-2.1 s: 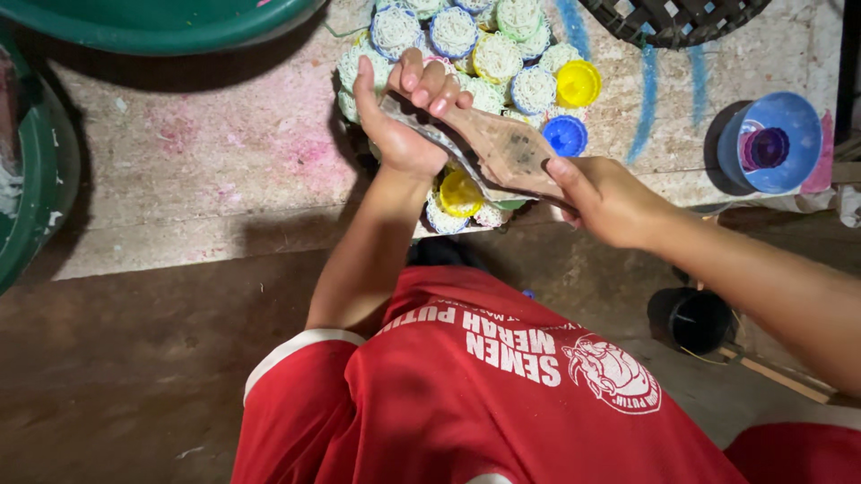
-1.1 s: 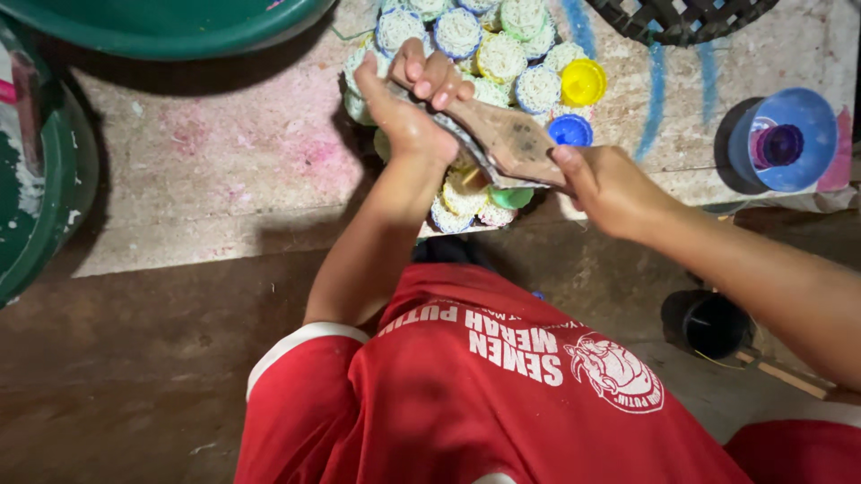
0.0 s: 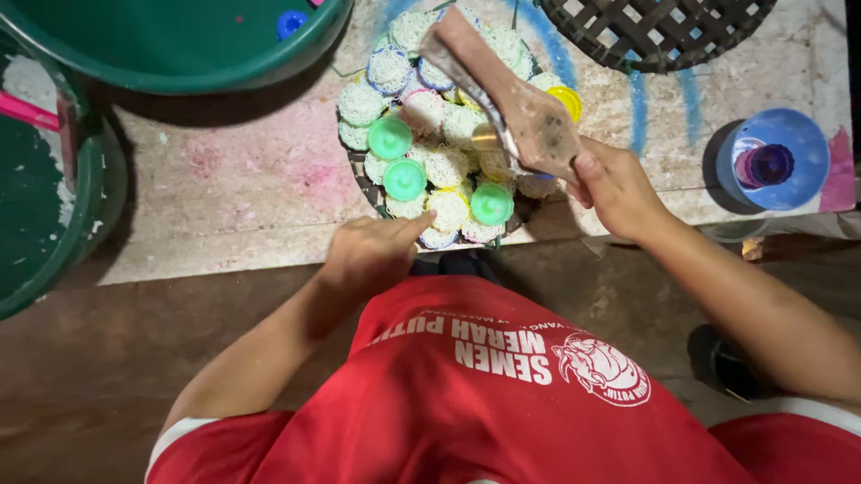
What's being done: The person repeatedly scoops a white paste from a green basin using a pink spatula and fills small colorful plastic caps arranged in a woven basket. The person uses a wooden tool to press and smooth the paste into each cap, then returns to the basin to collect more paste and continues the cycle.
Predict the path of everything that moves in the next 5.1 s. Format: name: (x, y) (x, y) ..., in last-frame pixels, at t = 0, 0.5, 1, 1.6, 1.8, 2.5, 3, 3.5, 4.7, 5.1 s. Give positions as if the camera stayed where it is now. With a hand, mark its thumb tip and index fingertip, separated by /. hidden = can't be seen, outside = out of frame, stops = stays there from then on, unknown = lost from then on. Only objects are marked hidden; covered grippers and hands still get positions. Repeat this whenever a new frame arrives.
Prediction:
wooden dough press with brass cylinder: (531, 130) (439, 422) outside outside outside outside outside outside outside outside
flat wooden spatula: (69, 142) (69, 142) (69, 142) (78, 185) (81, 198) (150, 164) (120, 180) (69, 219) (74, 131) (104, 125)
left hand: (408, 233)/(434, 199) (467, 403)/(481, 387) (202, 480)/(216, 455) outside outside outside outside outside outside outside
right hand: (573, 156)/(560, 173) (500, 461)/(501, 354) outside (22, 289)/outside (18, 249)/(23, 236) (55, 263)/(57, 252) (11, 298)/(5, 285) outside outside outside

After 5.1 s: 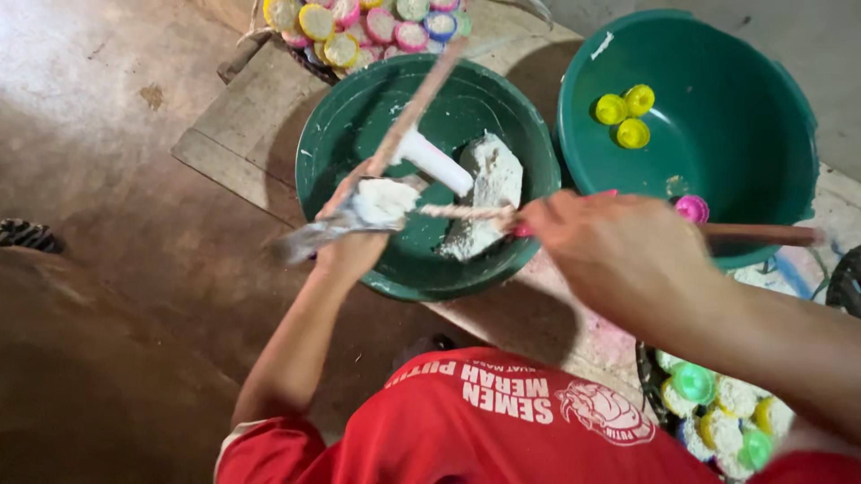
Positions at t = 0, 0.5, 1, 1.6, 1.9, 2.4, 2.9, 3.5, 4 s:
wooden dough press with brass cylinder: (381, 191) (425, 218) (428, 218) (370, 154) (394, 163) (561, 228) (753, 430) outside outside
flat wooden spatula: (605, 223) (579, 227) (559, 245) (473, 248) (465, 235) (481, 222) stops
left hand: (420, 212)/(414, 186) (447, 247)/(437, 208) (431, 241)/(428, 197) (393, 174)/(371, 130) (412, 176)/(398, 144) (501, 305)/(523, 278) (696, 428)/(690, 381) outside (789, 377)/(812, 383)
right hand: (557, 244)/(546, 230) (516, 255)/(503, 237) (513, 258)/(506, 243) (485, 258)/(471, 227) (481, 252)/(471, 220) (652, 254)/(637, 179) outside outside outside

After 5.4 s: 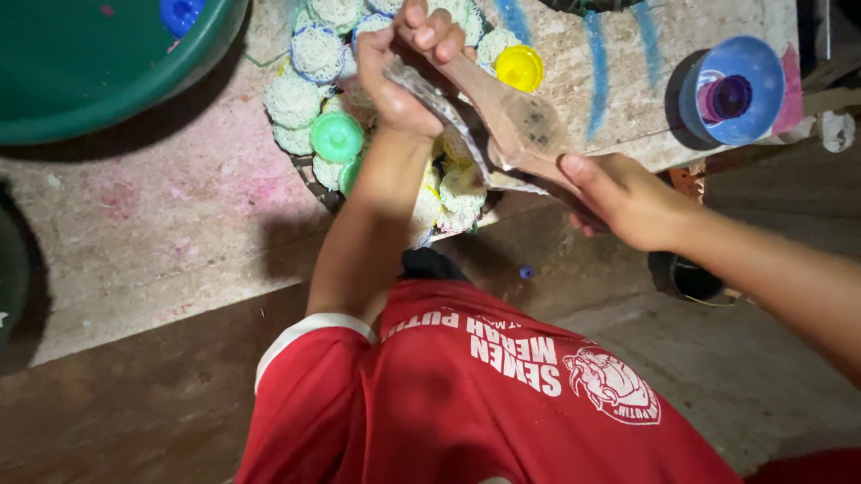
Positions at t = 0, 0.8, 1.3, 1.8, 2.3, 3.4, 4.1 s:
wooden dough press with brass cylinder: (511, 137) (550, 118) (642, 165) (693, 203) (687, 202) (642, 187) (327, 153)
left hand: (387, 34)/(410, 32) (449, 153)/(461, 119) (458, 220)/(486, 204) (473, 209)/(477, 202) (462, 208)/(475, 200) (434, 180)/(461, 166) (115, 133)/(175, 134)
right hand: (570, 160)/(573, 216) (607, 160)/(568, 186) (692, 239)/(598, 194) (730, 283)/(636, 214) (721, 284)/(631, 220) (685, 266)/(587, 226) (386, 143)/(448, 180)

